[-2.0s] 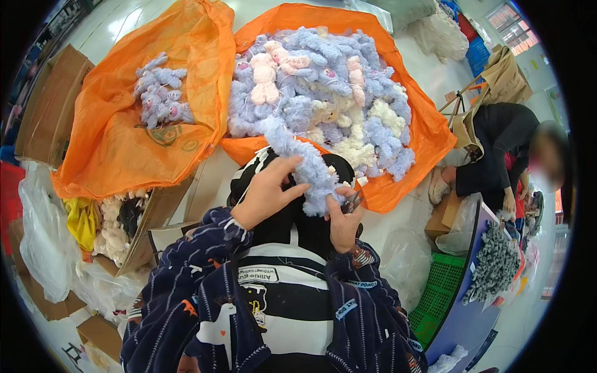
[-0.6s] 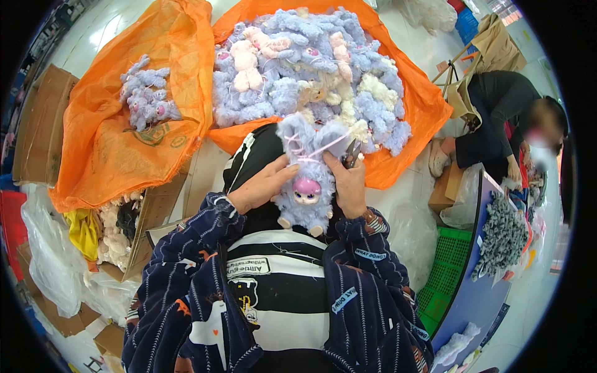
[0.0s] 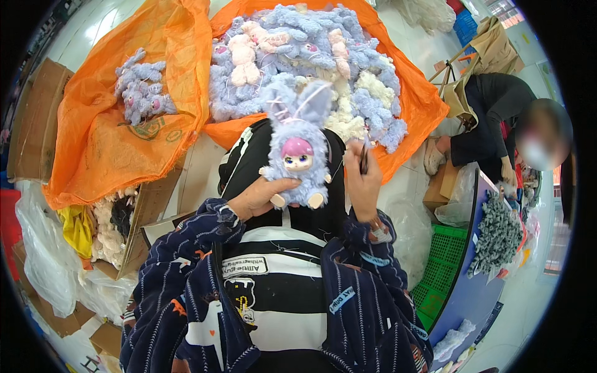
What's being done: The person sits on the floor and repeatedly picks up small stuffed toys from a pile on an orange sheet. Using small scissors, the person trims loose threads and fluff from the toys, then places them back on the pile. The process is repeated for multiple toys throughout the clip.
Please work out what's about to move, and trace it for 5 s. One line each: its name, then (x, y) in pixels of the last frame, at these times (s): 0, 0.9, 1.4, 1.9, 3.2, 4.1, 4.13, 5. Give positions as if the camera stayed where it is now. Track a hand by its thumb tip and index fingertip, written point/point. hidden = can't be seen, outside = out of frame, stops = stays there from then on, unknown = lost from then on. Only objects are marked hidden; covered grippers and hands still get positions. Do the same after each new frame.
small metal scissors: (365, 149) (323, 189) (335, 163) (329, 162) hidden (337, 192) (335, 192) (358, 161)
lavender plush bunny doll: (298, 154) (298, 137) (138, 77) hidden hidden hidden hidden hidden
lavender plush bunny doll: hidden hidden hidden (243, 114) (296, 177) (310, 169) (307, 169) (286, 157)
left hand: (297, 184)/(304, 174) (294, 182)/(299, 163) (128, 127)/(149, 103) (227, 111)/(226, 111) (289, 161)/(295, 154) (296, 199)/(299, 180) (296, 200)/(300, 181) (282, 185)/(289, 171)
right hand: (344, 156)/(349, 146) (309, 187)/(319, 184) (317, 160)/(316, 158) (315, 153)/(318, 153) (311, 151)/(312, 145) (324, 191)/(319, 198) (324, 191)/(319, 197) (335, 154)/(337, 143)

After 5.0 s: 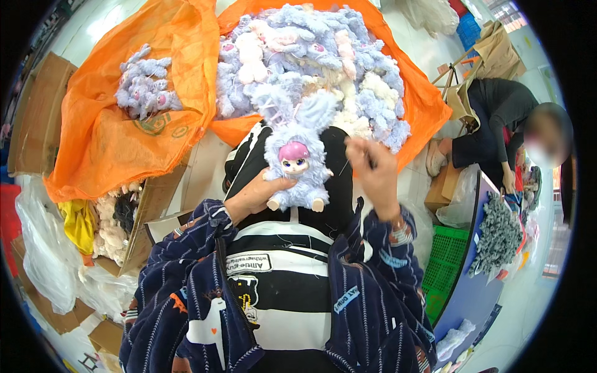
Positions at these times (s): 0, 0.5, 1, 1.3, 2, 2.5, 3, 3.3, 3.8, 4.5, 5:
small metal scissors: (369, 160) (320, 206) (331, 184) (350, 185) (337, 169) (325, 155) (357, 163) (350, 164) (359, 160) (341, 198) (359, 163)
lavender plush bunny doll: (296, 156) (296, 147) (290, 143) (84, 66) hidden hidden hidden hidden hidden hidden hidden
lavender plush bunny doll: hidden hidden hidden hidden (230, 89) (295, 118) (315, 173) (312, 176) (321, 170) (314, 160) (323, 172)
left hand: (294, 182)/(300, 169) (295, 180)/(300, 165) (280, 178)/(276, 153) (144, 108)/(160, 94) (231, 106)/(233, 104) (297, 153)/(293, 150) (305, 183)/(311, 156) (311, 156)/(312, 140) (310, 197)/(317, 179) (308, 195)/(314, 177) (311, 208)/(318, 177)
right hand: (347, 153)/(349, 143) (317, 204)/(315, 191) (318, 181)/(319, 189) (334, 175)/(338, 177) (335, 169)/(335, 174) (307, 160)/(311, 130) (331, 156)/(333, 146) (327, 159)/(332, 145) (346, 152)/(345, 144) (326, 192)/(330, 194) (342, 169)/(341, 169)

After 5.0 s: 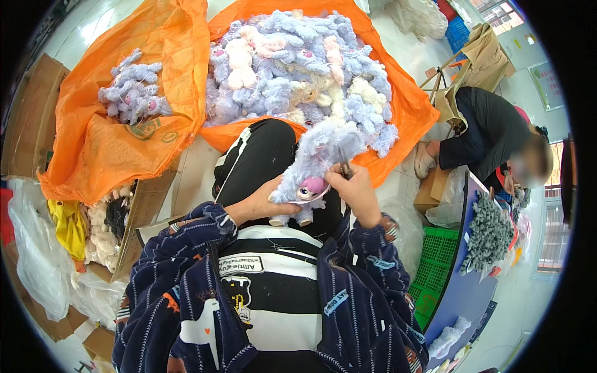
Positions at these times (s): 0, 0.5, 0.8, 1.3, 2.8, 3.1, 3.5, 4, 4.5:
small metal scissors: (344, 166) (305, 209) (309, 199) (324, 186) (332, 178) (331, 179) (330, 176) (293, 155) (328, 188)
lavender plush bunny doll: (309, 175) (290, 152) (287, 148) (288, 149) hidden hidden hidden hidden hidden
lavender plush bunny doll: hidden hidden hidden hidden hidden hidden (251, 131) (256, 91) (289, 154)
left hand: (299, 211)/(304, 181) (288, 180)/(296, 173) (288, 176)/(296, 170) (288, 178)/(292, 165) (241, 127)/(240, 125) (241, 152)/(236, 149) (242, 132)/(242, 127) (259, 116)/(268, 104) (280, 175)/(286, 167)
right hand: (328, 172)/(327, 172) (308, 208)/(304, 193) (313, 202)/(314, 190) (312, 184)/(317, 194) (322, 168)/(322, 167) (320, 171)/(319, 167) (318, 167)/(318, 169) (288, 152)/(287, 131) (305, 191)/(309, 181)

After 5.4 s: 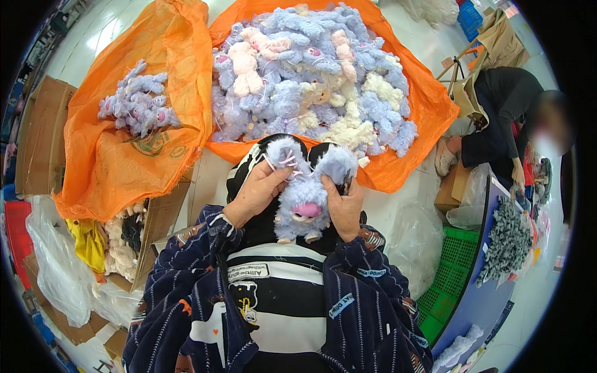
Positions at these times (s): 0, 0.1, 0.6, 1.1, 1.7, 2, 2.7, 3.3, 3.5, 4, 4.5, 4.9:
small metal scissors: (346, 185) (343, 183) (347, 182) (359, 192) (343, 218) (344, 196) (324, 213) (293, 224) (332, 194) (300, 213) (353, 180) (349, 184)
lavender plush bunny doll: (306, 194) (303, 194) (307, 195) (305, 175) (304, 162) (300, 161) (289, 160) (277, 153) (276, 160) (262, 159) (116, 102) hidden
lavender plush bunny doll: hidden hidden hidden hidden hidden hidden hidden hidden hidden hidden (282, 104) (287, 120)
left hand: (289, 168)/(296, 155) (290, 168)/(294, 151) (271, 161)/(284, 151) (305, 204)/(305, 185) (304, 190)/(300, 168) (303, 187)/(298, 165) (296, 180)/(288, 158) (262, 162)/(268, 145) (271, 174)/(275, 153) (255, 169)/(264, 159) (233, 115)/(239, 117) (284, 142)/(275, 139)
right hand: (322, 180)/(328, 168) (319, 181)/(326, 168) (322, 179)/(329, 164) (338, 192)/(347, 176) (325, 217)/(329, 202) (324, 197)/(329, 198) (306, 206)/(317, 200) (293, 218)/(289, 210) (310, 201)/(320, 174) (282, 216)/(287, 189) (341, 170)/(341, 163) (337, 175)/(336, 170)

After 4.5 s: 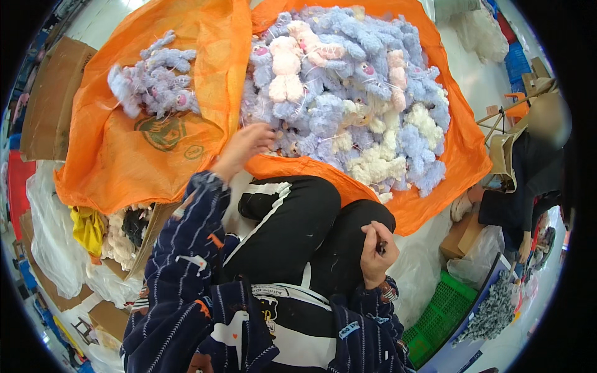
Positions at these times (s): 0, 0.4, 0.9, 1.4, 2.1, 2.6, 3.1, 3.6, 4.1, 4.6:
small metal scissors: (380, 245) (375, 250) (383, 232) (372, 251) (357, 276) (331, 290) (363, 264) (356, 276) (326, 274) (375, 256)
lavender plush bunny doll: (322, 126) (320, 136) (347, 160) (362, 270) (342, 249) (341, 237) (338, 219) (310, 203) (302, 200) (136, 91)
left hand: (263, 127)/(270, 128) (311, 157)/(301, 150) (337, 175)/(343, 177) (321, 267)/(339, 218) (327, 276)/(337, 248) (325, 261)/(335, 243) (328, 256)/(337, 234) (304, 225)/(314, 196) (292, 209)/(299, 193) (277, 137)/(280, 137)
right hand: (370, 230)/(373, 224) (365, 235)/(366, 231) (362, 223)/(377, 208) (391, 253)/(397, 241) (349, 269)/(347, 265) (331, 288)/(338, 276) (349, 262)/(346, 259) (334, 270)/(348, 253) (304, 269)/(328, 243) (367, 240)/(371, 232)

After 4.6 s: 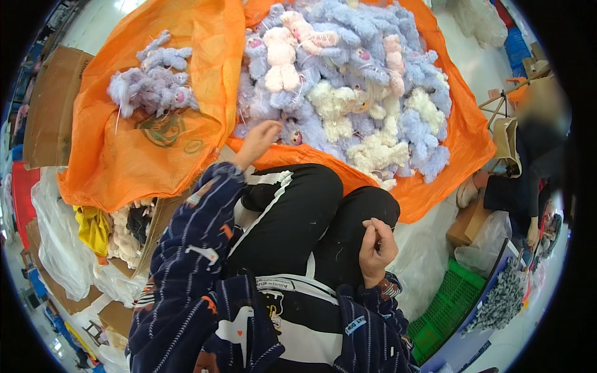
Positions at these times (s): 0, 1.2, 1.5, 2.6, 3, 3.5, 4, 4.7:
small metal scissors: (378, 242) (374, 229) (375, 233) (378, 250) (368, 254) (355, 257) (365, 246) (408, 265)
lavender plush bunny doll: (303, 135) (331, 124) (334, 262) (330, 253) (335, 237) (323, 225) (336, 227) (340, 225)
left hand: (275, 126)/(279, 127) (327, 154)/(332, 159) (321, 273)/(323, 283) (318, 247)/(329, 209) (320, 262)/(330, 242) (321, 248)/(327, 230) (324, 254)/(330, 232) (326, 250)/(333, 229)
right hand: (370, 226)/(373, 218) (360, 219)/(367, 212) (344, 264)/(353, 247) (356, 235)/(364, 223) (340, 248)/(350, 223) (337, 255)/(345, 240) (352, 244)/(348, 237) (377, 259)/(377, 252)

